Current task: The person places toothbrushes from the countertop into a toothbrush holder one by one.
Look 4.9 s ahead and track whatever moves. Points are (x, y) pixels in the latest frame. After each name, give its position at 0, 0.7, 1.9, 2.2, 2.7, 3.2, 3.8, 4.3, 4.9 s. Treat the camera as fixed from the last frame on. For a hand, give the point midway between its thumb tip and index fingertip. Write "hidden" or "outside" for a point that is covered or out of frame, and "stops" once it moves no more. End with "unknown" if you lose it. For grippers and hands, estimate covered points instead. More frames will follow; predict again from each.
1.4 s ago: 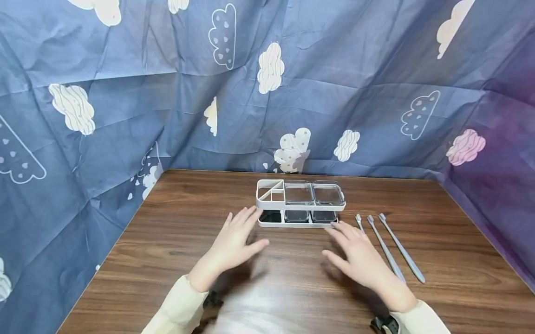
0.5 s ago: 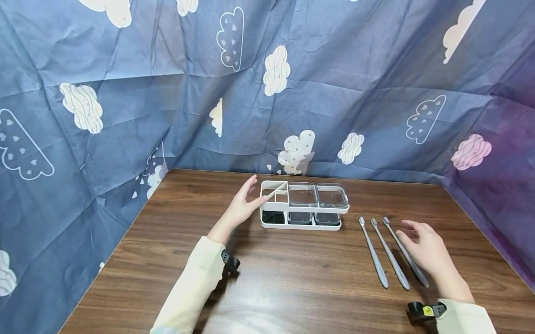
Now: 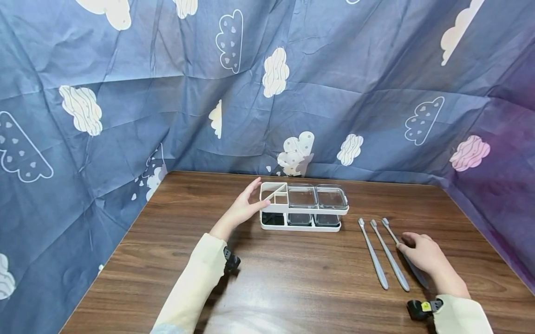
light gray toothbrush: (405, 252) (404, 252) (381, 194) (365, 180) (333, 156) (310, 146) (288, 161) (285, 173) (282, 185)
right hand: (410, 238) (407, 241) (386, 183) (371, 168) (343, 145) (322, 139) (297, 154) (294, 166) (291, 181)

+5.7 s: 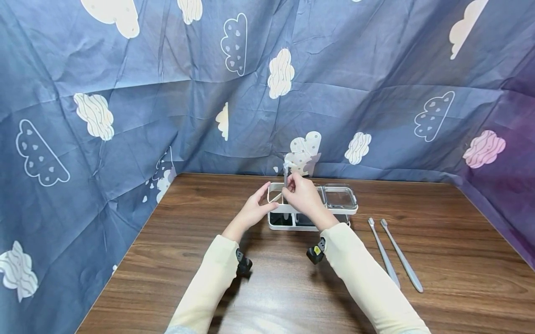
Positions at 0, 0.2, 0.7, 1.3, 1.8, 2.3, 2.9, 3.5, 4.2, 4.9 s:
right hand: (295, 187) (294, 188) (293, 188) (293, 188) (292, 189) (310, 181) (367, 179) (401, 204) (405, 234) (402, 240)

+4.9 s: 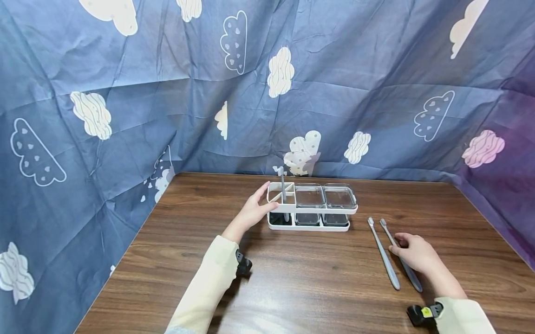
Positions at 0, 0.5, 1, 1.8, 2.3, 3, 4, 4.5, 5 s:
light gray toothbrush: (401, 255) (401, 255) (404, 246) (392, 210) (366, 189) (342, 175) (322, 165) (315, 164) (307, 169)
right hand: (402, 240) (403, 242) (407, 231) (396, 197) (374, 176) (352, 163) (333, 158) (327, 156) (319, 162)

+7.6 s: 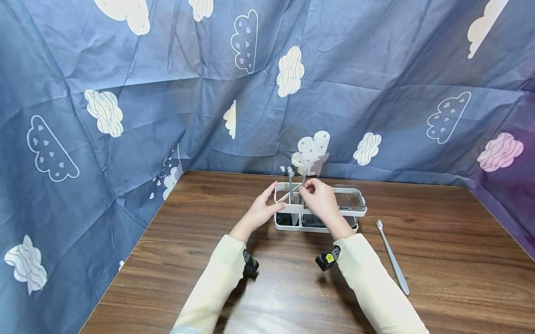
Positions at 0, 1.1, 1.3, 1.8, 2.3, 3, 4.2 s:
light gray toothbrush: (394, 258) (394, 258) (394, 258) (394, 258) (394, 258) (394, 258) (405, 226)
right hand: (312, 188) (386, 198) (397, 207) (407, 227) (402, 240) (398, 241) (413, 209)

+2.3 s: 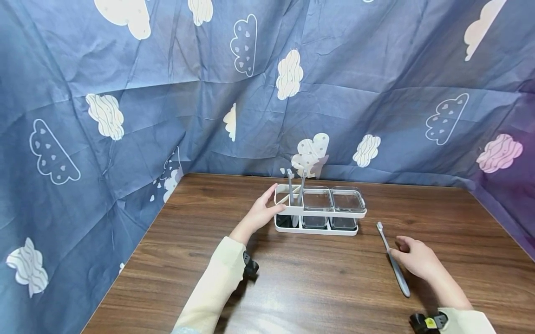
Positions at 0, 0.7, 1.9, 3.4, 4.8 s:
light gray toothbrush: (394, 260) (393, 259) (404, 227) (340, 171) (305, 184)
right hand: (402, 241) (397, 243) (412, 211) (351, 159) (317, 175)

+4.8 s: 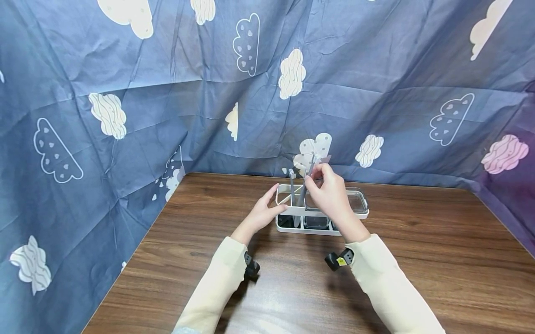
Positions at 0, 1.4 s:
light gray toothbrush: (307, 185) (304, 201)
right hand: (319, 175) (314, 198)

